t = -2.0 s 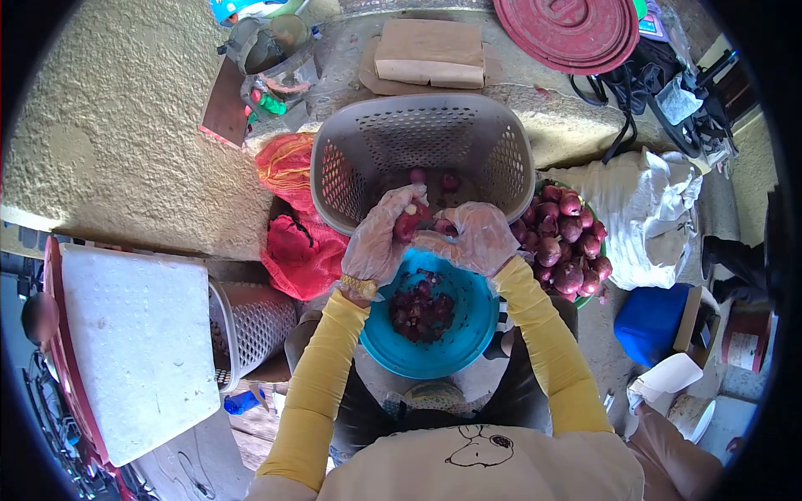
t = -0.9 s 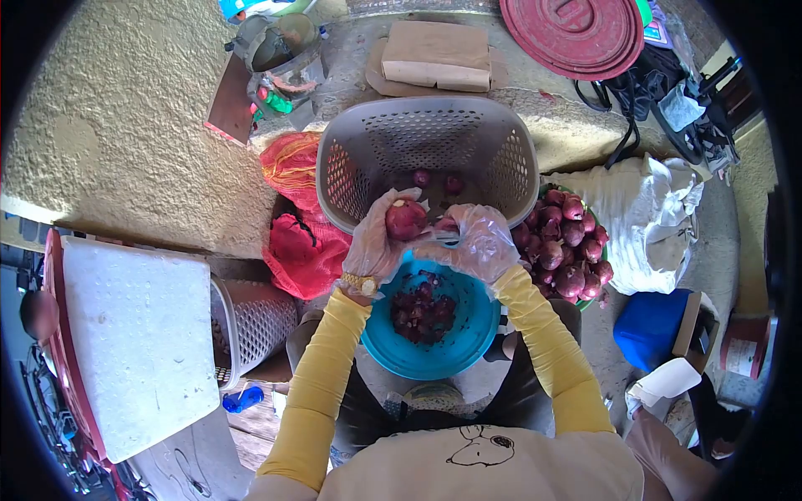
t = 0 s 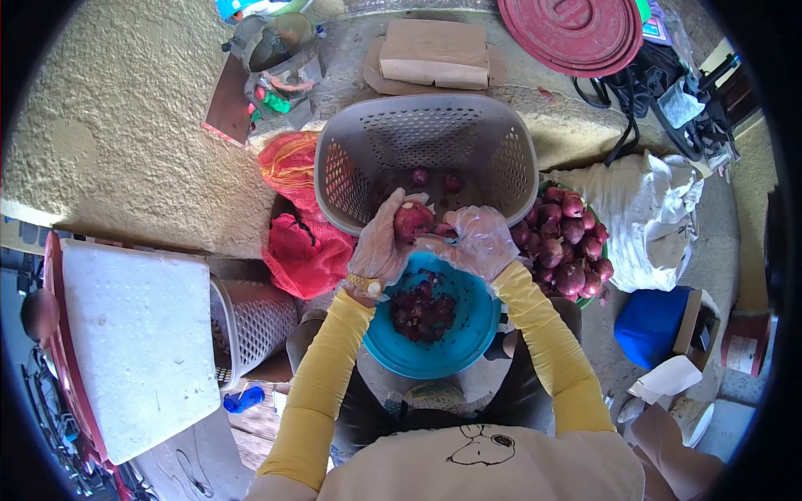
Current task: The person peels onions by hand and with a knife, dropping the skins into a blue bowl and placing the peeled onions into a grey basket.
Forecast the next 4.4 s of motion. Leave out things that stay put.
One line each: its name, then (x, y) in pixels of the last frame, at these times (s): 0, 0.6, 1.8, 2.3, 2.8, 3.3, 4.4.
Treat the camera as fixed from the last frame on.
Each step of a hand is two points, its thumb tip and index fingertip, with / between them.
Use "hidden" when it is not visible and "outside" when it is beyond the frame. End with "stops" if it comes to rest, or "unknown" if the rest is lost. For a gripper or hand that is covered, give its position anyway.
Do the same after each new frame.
small knife: (436, 234) (437, 251) (445, 231) (441, 216) (454, 199) (453, 196) (433, 225)
left hand: (399, 202)/(411, 198) (393, 190)/(414, 189) (395, 188)/(426, 203) (396, 191)/(429, 211) (396, 195)/(413, 197) (394, 191)/(415, 184) (396, 192)/(418, 195)
right hand: (422, 250)/(449, 227) (419, 267)/(437, 244) (430, 249)/(458, 221) (425, 256)/(458, 219) (435, 225)/(461, 210) (432, 226)/(457, 217) (419, 252)/(441, 230)

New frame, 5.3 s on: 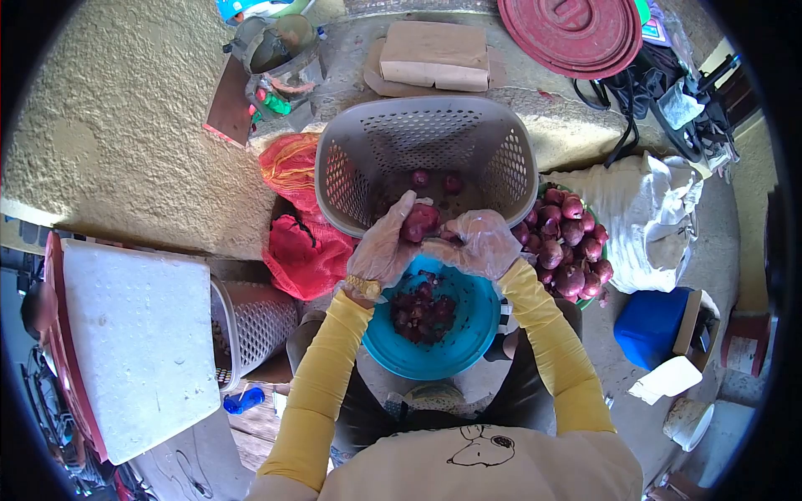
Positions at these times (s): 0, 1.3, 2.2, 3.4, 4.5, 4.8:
large red onion: (420, 222) (377, 216) (421, 212) (403, 223) stops
small knife: (439, 235) (410, 219) (444, 203) (424, 220) (433, 215) (431, 218)
left hand: (400, 196)/(427, 203) (354, 195)/(378, 188) (408, 188)/(431, 191) (401, 203)/(409, 197) (395, 204)/(411, 194) (391, 195)/(418, 193)
right hand: (428, 253)/(449, 233) (395, 261)/(430, 223) (444, 236)/(461, 205) (427, 249)/(439, 218) (426, 244)/(450, 219) (423, 247)/(444, 222)

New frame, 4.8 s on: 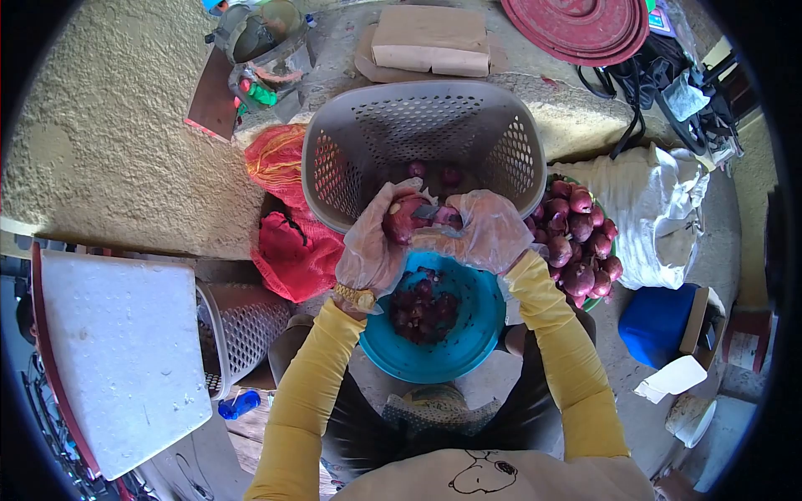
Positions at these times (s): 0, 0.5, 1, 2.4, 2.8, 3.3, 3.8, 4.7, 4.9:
left hand: (384, 189)/(415, 185) (380, 195)/(400, 183) (383, 186)/(397, 178) (375, 187)/(396, 171) stops
right hand: (422, 248)/(445, 219) (428, 245)/(447, 215) (424, 242)/(443, 219) (416, 237)/(449, 221) (413, 234)/(437, 226) (418, 232)/(449, 218) (416, 235)/(451, 213) (423, 231)/(452, 213) (421, 237)/(452, 212)

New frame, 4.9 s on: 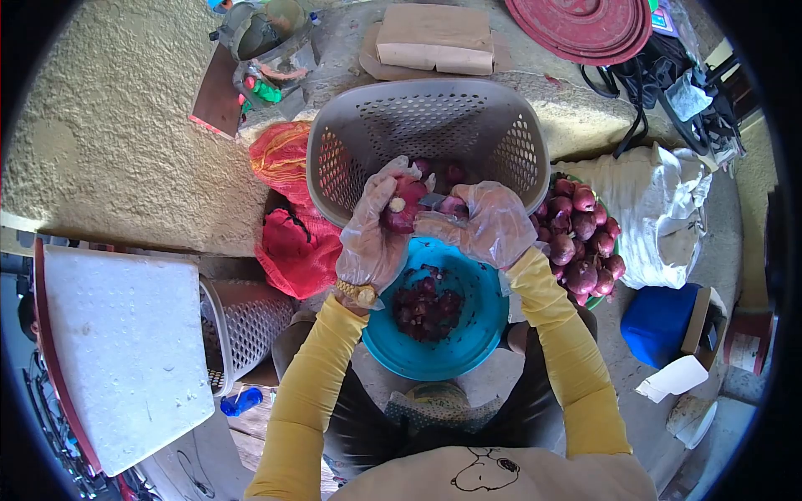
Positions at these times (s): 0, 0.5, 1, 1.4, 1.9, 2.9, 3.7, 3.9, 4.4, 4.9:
small knife: (436, 202) (434, 205) (436, 211) (435, 204) (436, 209) (434, 205) (431, 228) (431, 229) (433, 198) (434, 203)
right hand: (426, 233)/(457, 209) (420, 236)/(456, 213) (420, 242)/(441, 216) (421, 232)/(459, 212) (419, 227)/(448, 219) (419, 235)/(452, 211) (423, 252)/(445, 230) (423, 261)/(444, 233) (421, 250)/(451, 203) (427, 242)/(455, 206)

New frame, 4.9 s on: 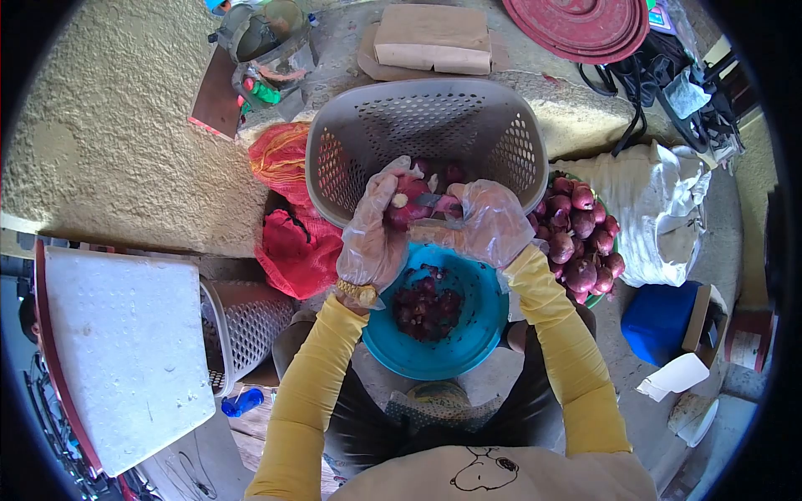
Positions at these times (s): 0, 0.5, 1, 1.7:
small knife: (432, 202) (434, 199) (432, 206) (429, 231)
left hand: (382, 179)/(402, 164) (379, 174)/(420, 174) stops
right hand: (425, 241)/(453, 205) (426, 238)/(454, 203) (423, 241)/(453, 207) (422, 259)/(439, 220)

